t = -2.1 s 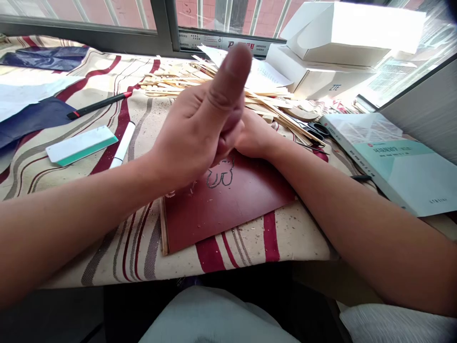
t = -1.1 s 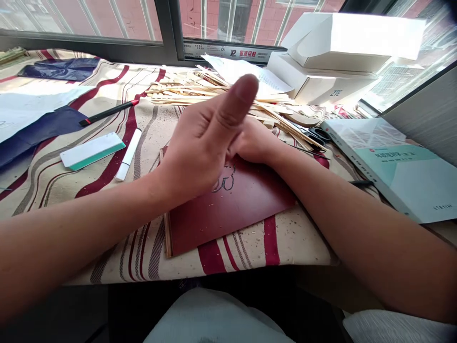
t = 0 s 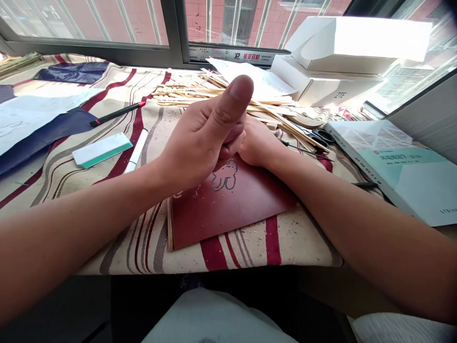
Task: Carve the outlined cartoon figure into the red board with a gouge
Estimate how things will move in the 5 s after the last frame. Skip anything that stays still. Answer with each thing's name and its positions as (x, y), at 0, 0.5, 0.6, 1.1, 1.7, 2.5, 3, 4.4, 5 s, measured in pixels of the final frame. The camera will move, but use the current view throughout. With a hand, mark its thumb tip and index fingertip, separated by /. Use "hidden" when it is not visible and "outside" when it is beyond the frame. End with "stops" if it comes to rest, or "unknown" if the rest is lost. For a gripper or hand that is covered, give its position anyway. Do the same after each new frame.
left hand: (287, 48)/(218, 140) (294, 80)/(238, 148) (301, 77)/(235, 144) (284, 71)/(226, 139) (285, 67)/(232, 137) (235, 63)/(219, 119) (234, 70)/(221, 123) (206, 61)/(203, 121) (223, 72)/(212, 125)
right hand: (226, 135)/(224, 139) (223, 127)/(225, 138) (226, 128)/(228, 137) (214, 149)/(215, 154) (228, 161)/(218, 148) (232, 231)/(216, 171) (232, 232)/(227, 163) stops

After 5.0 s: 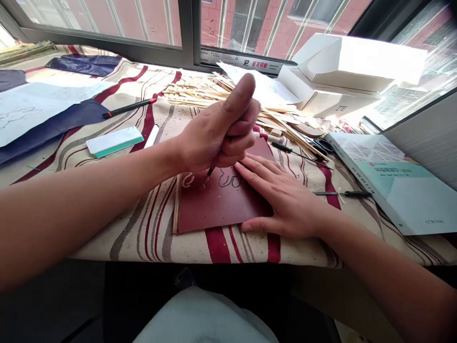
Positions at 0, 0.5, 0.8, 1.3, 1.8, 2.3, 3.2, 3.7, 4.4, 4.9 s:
carving gouge: (211, 170) (205, 160) (200, 153) (208, 155) (207, 155) stops
left hand: (240, 78)/(227, 126) (258, 81)/(229, 138) (215, 33)/(208, 116) (245, 38)/(221, 124) (288, 61)/(231, 131) (225, 52)/(211, 108) (224, 48)/(211, 110) (222, 46)/(213, 109) (225, 36)/(210, 117) (232, 25)/(215, 123)
right hand: (238, 229)/(232, 165) (234, 225)/(231, 163) (231, 214)/(228, 160) (224, 156)/(217, 147) (223, 157)/(220, 153) (223, 155)/(215, 147) (225, 151)/(217, 146) stops

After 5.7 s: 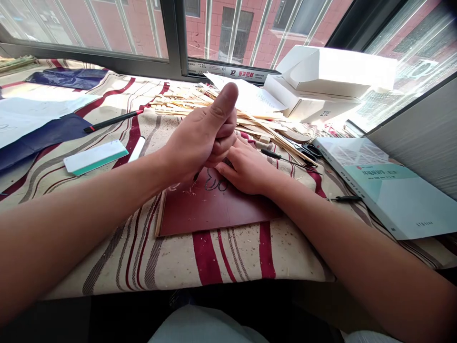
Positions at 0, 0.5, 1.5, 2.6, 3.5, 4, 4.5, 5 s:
carving gouge: (197, 174) (197, 174) (196, 174) (196, 174) (195, 182) (193, 180) (191, 179) (182, 178)
left hand: (239, 70)/(212, 132) (231, 76)/(207, 138) (239, 62)/(211, 129) (205, 65)/(194, 123) (221, 88)/(212, 134) (229, 80)/(208, 136) (220, 82)/(205, 139) (216, 55)/(198, 139)

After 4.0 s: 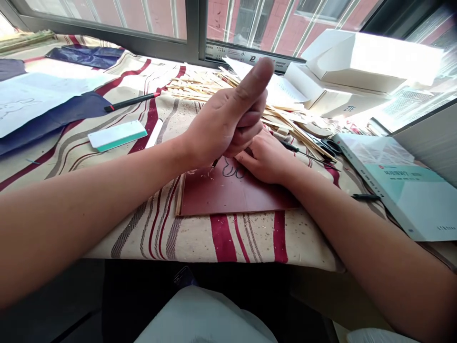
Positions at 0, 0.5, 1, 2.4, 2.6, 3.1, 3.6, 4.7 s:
left hand: (266, 58)/(238, 117) (255, 60)/(234, 119) (261, 26)/(228, 119) (254, 60)/(231, 123) (247, 48)/(227, 113) (247, 26)/(226, 113) (248, 38)/(224, 113) (276, 42)/(238, 120)

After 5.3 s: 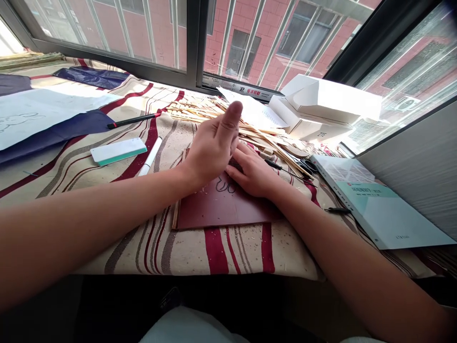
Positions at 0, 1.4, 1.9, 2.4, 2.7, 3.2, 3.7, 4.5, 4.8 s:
carving gouge: hidden (207, 184) (209, 174) (208, 180) hidden hidden hidden (210, 178) (210, 177)
left hand: (242, 99)/(226, 143) (226, 95)/(217, 136) (230, 79)/(222, 140) (259, 83)/(229, 144) (270, 92)/(229, 149) (282, 104)/(240, 150) (280, 101)/(236, 150) (222, 73)/(212, 132) (235, 89)/(223, 136)

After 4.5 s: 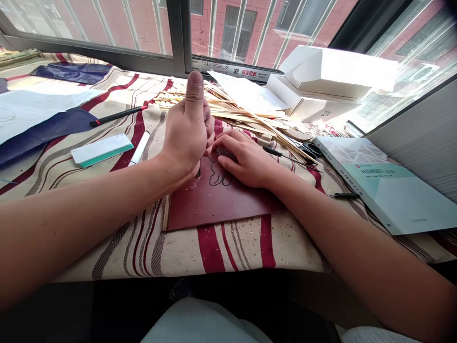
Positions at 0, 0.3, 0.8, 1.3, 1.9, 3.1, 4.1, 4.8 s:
carving gouge: (199, 171) (199, 170) (199, 171) (197, 172) (200, 172) (192, 171) (198, 157) hidden
left hand: (197, 41)/(196, 119) (218, 62)/(208, 122) (224, 51)/(210, 124) (202, 39)/(196, 125) (236, 66)/(215, 128) (221, 40)/(205, 137) (252, 95)/(222, 134) (211, 155)/(209, 145)
right hand: (221, 157)/(211, 151) (220, 158)/(212, 152) (219, 158)/(213, 153) (220, 158)/(212, 153) (218, 158)/(209, 149) (226, 184)/(223, 151) (228, 180)/(219, 166) (260, 211)/(245, 184)

